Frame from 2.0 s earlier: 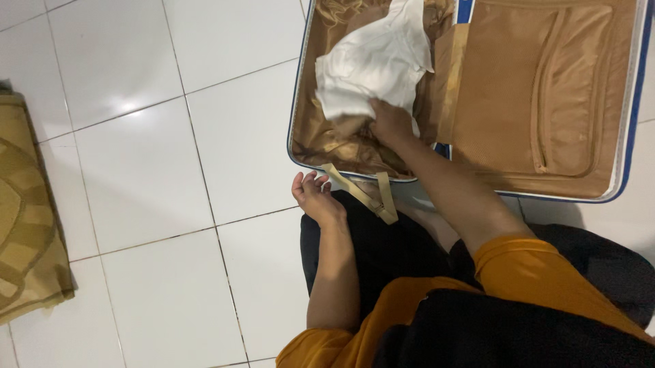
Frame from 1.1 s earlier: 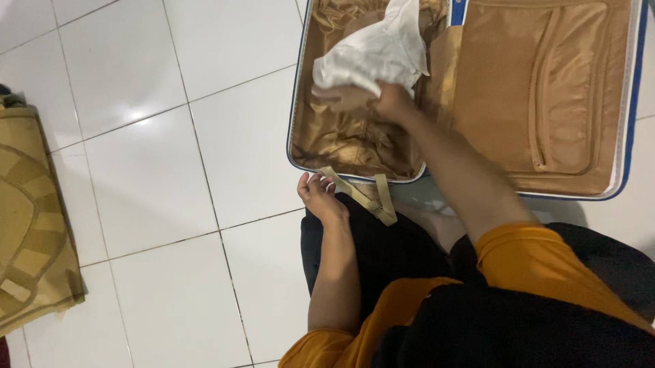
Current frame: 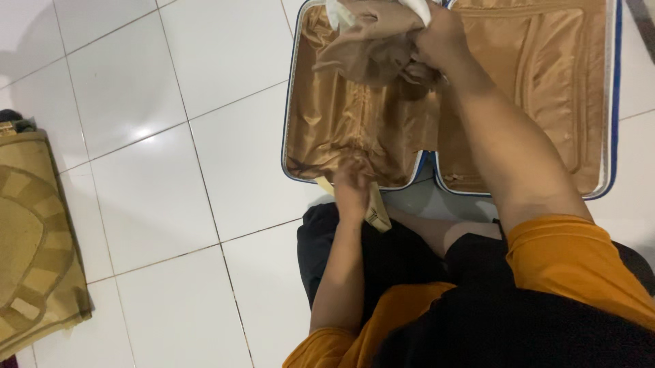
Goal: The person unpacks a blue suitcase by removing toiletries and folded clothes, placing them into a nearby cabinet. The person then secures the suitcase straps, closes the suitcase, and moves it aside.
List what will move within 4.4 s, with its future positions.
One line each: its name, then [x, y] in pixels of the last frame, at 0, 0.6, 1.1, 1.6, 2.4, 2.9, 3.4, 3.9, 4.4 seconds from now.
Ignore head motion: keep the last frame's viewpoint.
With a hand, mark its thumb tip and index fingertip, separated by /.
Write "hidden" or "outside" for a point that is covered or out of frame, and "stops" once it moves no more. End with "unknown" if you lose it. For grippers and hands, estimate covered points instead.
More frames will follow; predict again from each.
folded white and brown clothes: [375, 37] [371, 133] [399, 142] [484, 137] outside outside outside outside outside
left hand: [362, 174]/[353, 163] [380, 128]/[397, 122] [407, 120]/[430, 114] [485, 118]/[507, 115] outside [638, 121]/[626, 120] [587, 134]/[576, 131] [587, 137]/[577, 133] [578, 163]/[571, 147]
right hand: [407, 33]/[412, 8] [400, 167]/[388, 137] [474, 238]/[463, 213] [544, 186]/[509, 168] outside outside outside outside outside

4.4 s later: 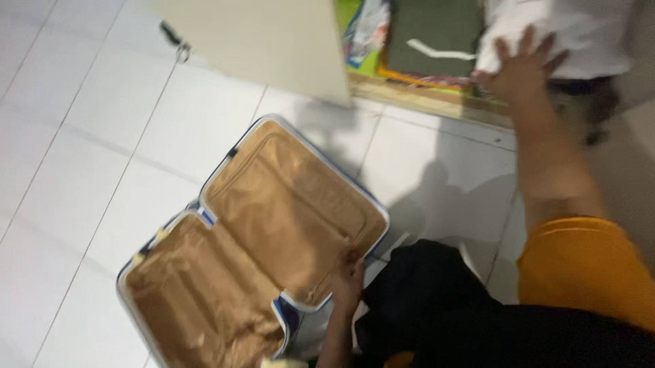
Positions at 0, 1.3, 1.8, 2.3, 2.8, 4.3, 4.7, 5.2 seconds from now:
left hand: [362, 257]/[353, 246] outside outside outside [229, 350]/[214, 343] [205, 344]/[204, 343] [193, 346]/[183, 350] [210, 337]/[205, 336]
right hand: [477, 71]/[504, 35] [340, 276]/[336, 261] outside [237, 326]/[242, 311] [190, 242]/[187, 235] [190, 258]/[179, 254] [196, 265]/[195, 261] [206, 288]/[205, 285]

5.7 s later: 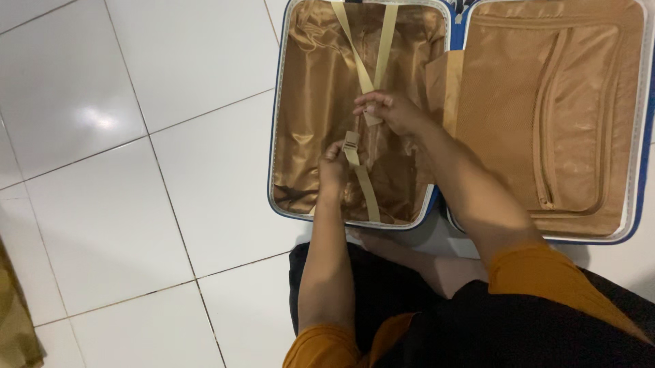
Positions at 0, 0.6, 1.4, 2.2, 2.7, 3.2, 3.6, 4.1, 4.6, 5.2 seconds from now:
left hand: [347, 147]/[352, 143] [331, 142]/[348, 139] [359, 147]/[366, 150] [360, 145]/[367, 145] [358, 143]/[362, 142] [359, 144]/[361, 141] [362, 145]/[364, 146] [356, 142]/[363, 144] [355, 141]/[362, 141] [366, 157]/[340, 139]
right hand: [367, 108]/[357, 102] [363, 114]/[355, 105] [366, 114]/[353, 109] [365, 113]/[353, 108] [361, 121]/[349, 116] [358, 125]/[348, 117] [363, 108]/[365, 107] [365, 117]/[359, 107] [361, 126]/[347, 119] [451, 140]/[453, 123]

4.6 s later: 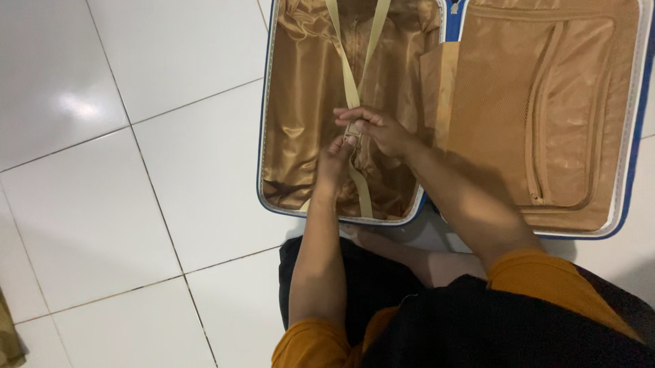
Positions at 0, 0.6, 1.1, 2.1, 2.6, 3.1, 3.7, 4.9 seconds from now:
blue hard-shell suitcase: [448, 110] [448, 110] [469, 123] [546, 149] [512, 136] [444, 110] [444, 107] [426, 101]
left hand: [352, 139]/[358, 139] [362, 155]/[337, 137] [437, 221]/[423, 191] [490, 221]/[498, 204] [360, 187]/[379, 180] [359, 182]/[354, 171] [381, 192]/[363, 182] [426, 203]/[422, 201]
right hand: [357, 124]/[343, 118] [447, 138]/[449, 122] [606, 183]/[633, 189] outside [438, 297]/[435, 270] [557, 158]/[539, 150] [512, 157]/[507, 142] [480, 217]/[477, 214]

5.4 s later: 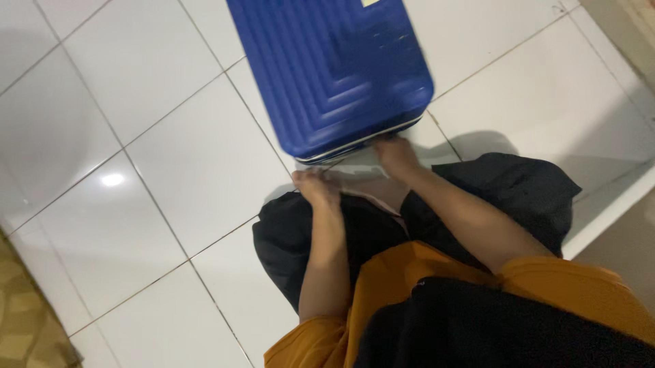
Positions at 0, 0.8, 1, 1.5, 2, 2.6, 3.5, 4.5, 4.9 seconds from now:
blue hard-shell suitcase: [333, 66] [361, 41] [370, 41] [370, 23] [363, 26] [389, 36] [396, 49] [376, 58] [361, 52]
left hand: [305, 166]/[302, 164] [357, 137]/[376, 127] [364, 133]/[368, 129] [391, 136]/[387, 130] [384, 140]/[382, 136] [272, 85]/[254, 44] [322, 129]/[280, 106] [335, 155]/[302, 141] [336, 150]/[328, 158]
right hand: [378, 147]/[376, 145] [385, 146]/[386, 147] [405, 152]/[407, 149] [415, 148]/[422, 136] [391, 136]/[396, 137] [461, 141]/[462, 145] [368, 142]/[372, 144] [288, 158]/[293, 150] [281, 116]/[286, 112]

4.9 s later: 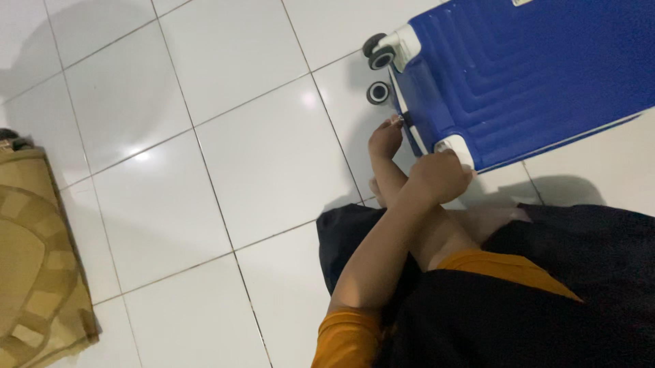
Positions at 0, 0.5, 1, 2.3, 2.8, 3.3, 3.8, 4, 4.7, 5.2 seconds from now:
blue hard-shell suitcase: [517, 77] [517, 72] [561, 76] [572, 43] [523, 9] [519, 11] outside outside outside outside
left hand: [473, 169]/[453, 175] [491, 195]/[454, 188] [485, 180]/[466, 165] [435, 125]/[393, 125] [402, 130]/[404, 129] [437, 122]/[428, 100] outside outside outside outside
right hand: [384, 123]/[387, 120] [363, 96]/[380, 88] [405, 223]/[401, 206] outside outside outside outside outside outside outside

